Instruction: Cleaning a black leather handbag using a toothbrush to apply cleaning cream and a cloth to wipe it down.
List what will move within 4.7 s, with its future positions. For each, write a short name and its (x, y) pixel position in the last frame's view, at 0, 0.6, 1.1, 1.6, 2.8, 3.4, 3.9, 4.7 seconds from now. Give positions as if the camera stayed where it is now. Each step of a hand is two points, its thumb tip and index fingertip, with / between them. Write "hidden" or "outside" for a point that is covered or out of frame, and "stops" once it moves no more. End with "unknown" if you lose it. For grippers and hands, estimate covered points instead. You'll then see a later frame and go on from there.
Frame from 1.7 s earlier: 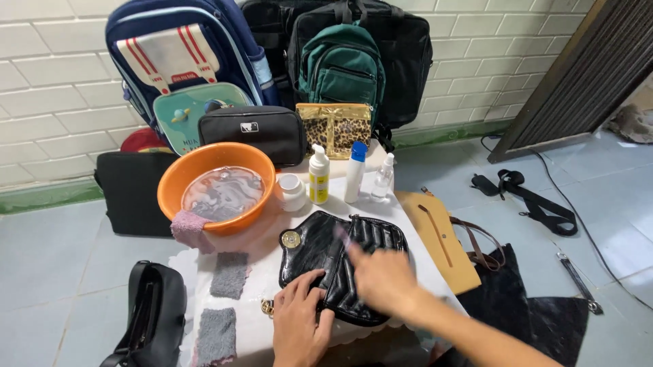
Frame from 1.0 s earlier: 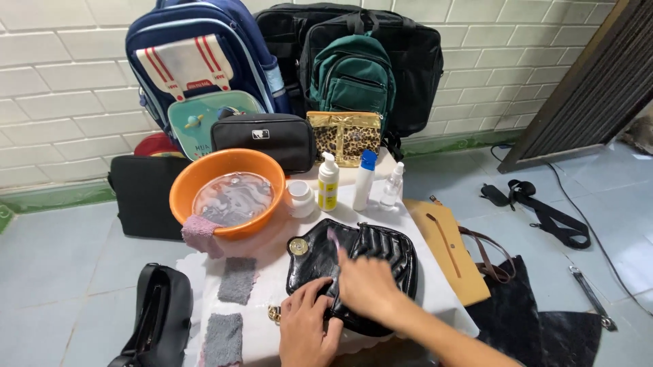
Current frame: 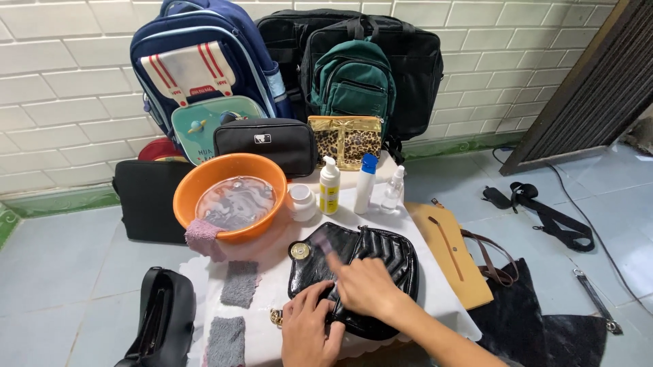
purple and white toothbrush: (326, 248) (308, 265) (308, 263) (316, 297) (395, 334) (391, 283) (369, 287) (393, 302)
left hand: (339, 325)/(336, 313) (338, 325)/(333, 312) (328, 328)/(309, 311) (324, 334)/(307, 313) (328, 333)/(312, 307) (328, 340)/(311, 318) stops
right hand: (344, 279)/(333, 252) (337, 285)/(319, 261) (328, 296)/(318, 268) (352, 331)/(334, 303) (429, 349)/(413, 340) (413, 299)/(402, 290) (393, 293)/(372, 275) (427, 308)/(398, 292)

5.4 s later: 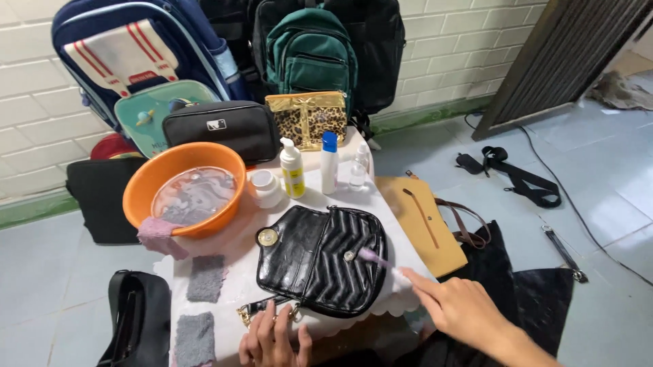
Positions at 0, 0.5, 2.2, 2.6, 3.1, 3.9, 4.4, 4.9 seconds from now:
purple and white toothbrush: (394, 269) (376, 274) (426, 243) (373, 265) (364, 239) (366, 258) (401, 213) (390, 223)
right hand: (420, 305)/(400, 290) (398, 305)/(377, 287) (418, 275)/(394, 249) (398, 290)/(379, 273) (383, 263)/(364, 246) (389, 268)/(377, 289) (405, 225)/(407, 220) (393, 233)/(396, 223)

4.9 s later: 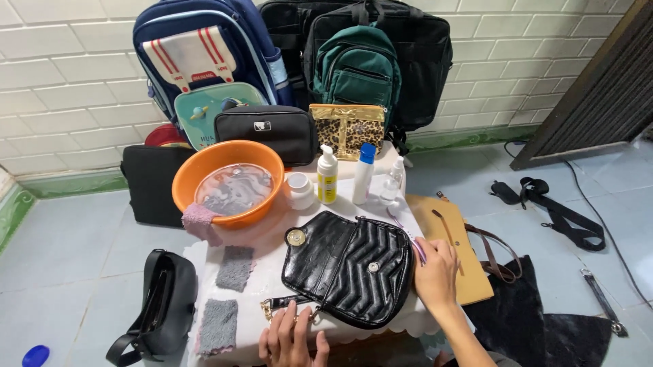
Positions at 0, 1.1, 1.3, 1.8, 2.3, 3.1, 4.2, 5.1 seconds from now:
grey and pink wiping cloth: (219, 325) (220, 326) (232, 318) (291, 341) (358, 338) (304, 235) (334, 233) (376, 221)
left hand: (323, 333)/(310, 310) (229, 333)/(210, 320) (233, 324)/(226, 316) (281, 337)/(282, 323) (324, 331)/(323, 323) (304, 298)/(285, 280) (303, 299)/(285, 280) (309, 302)/(294, 276)
right hand: (412, 250)/(416, 240) (418, 267)/(436, 246) (417, 268)/(434, 246) (405, 325)/(406, 299) (373, 340)/(363, 322) (321, 248)/(304, 225) (341, 253)/(335, 249) (376, 236)/(359, 221)

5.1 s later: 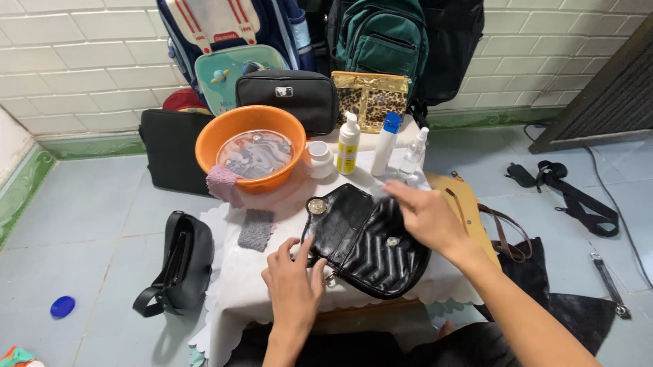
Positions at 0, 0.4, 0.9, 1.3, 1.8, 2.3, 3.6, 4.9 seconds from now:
black quilted leather handbag: (368, 242) (371, 243) (371, 232) (366, 240) (363, 238) (367, 237) (368, 233) (382, 221)
grey and pink wiping cloth: (400, 190) (388, 210) (358, 279) (390, 215) (411, 228) (396, 258) (359, 245) (443, 178)
left hand: (328, 265)/(314, 241) (377, 291)/(350, 253) (363, 292)/(342, 246) (382, 299)/(346, 246) (373, 294)/(344, 245) (364, 295)/(347, 246) (361, 294)/(350, 249) (328, 268)/(303, 247)
right hand: (399, 204)/(382, 189) (394, 233)/(379, 212) (388, 279)/(361, 269) (403, 234)/(381, 220) (419, 258)/(402, 239) (406, 290)/(386, 267) (379, 254)/(362, 246) (412, 161)/(408, 158)

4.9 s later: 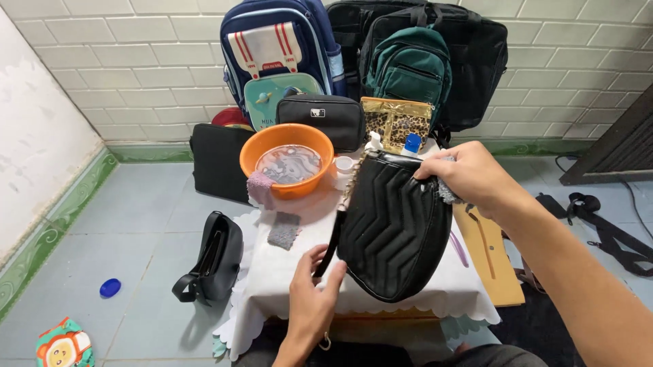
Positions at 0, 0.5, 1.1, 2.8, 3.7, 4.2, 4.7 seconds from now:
black quilted leather handbag: (393, 226) (374, 251) (373, 256) (365, 223) stops
grey and pink wiping cloth: (447, 188) (440, 274) (394, 241) hidden (285, 164) (290, 163) (291, 164)
left hand: (340, 261)/(321, 243) (320, 212)/(327, 192) (341, 257)/(352, 236) (289, 175)/(290, 171) (292, 169)/(285, 168) (290, 166)/(286, 168) (287, 164)/(288, 167)
right hand: (419, 171)/(417, 170) (426, 251)/(422, 250) (393, 244)/(393, 236) (369, 237)/(360, 247) (293, 164)/(296, 162) (299, 169)/(298, 171) (290, 158)/(299, 160)

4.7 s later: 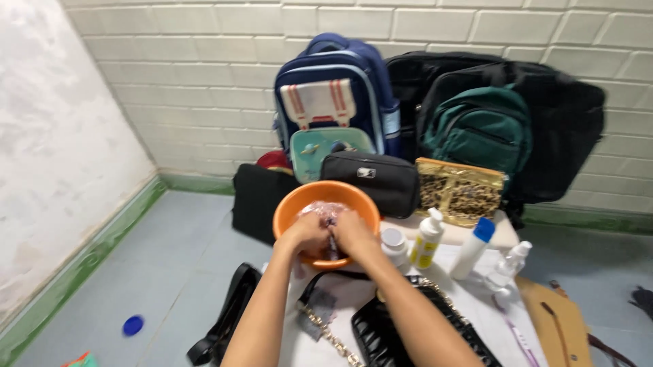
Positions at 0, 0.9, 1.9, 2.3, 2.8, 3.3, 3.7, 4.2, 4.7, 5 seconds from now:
grey and pink wiping cloth: (331, 234) (326, 238) (324, 229) (322, 228) (321, 233) (328, 226) (323, 241) (325, 215) (322, 217) (310, 209)
left hand: (327, 236)/(327, 236) (322, 239)/(324, 236) (320, 201)/(321, 207) (306, 238)/(314, 227) (326, 215)/(320, 221) (319, 223)/(322, 223) (318, 243)/(313, 244) (308, 195)/(308, 198) (320, 181)/(319, 179) (317, 191)/(306, 180)
right hand: (331, 230)/(340, 231) (337, 236)/(334, 231) (342, 220)/(329, 208) (335, 239)/(333, 233) (325, 242)/(329, 231) (335, 206)/(338, 199) (337, 243)/(334, 239) (348, 186)/(343, 186) (327, 177)/(314, 177) (330, 200)/(327, 178)

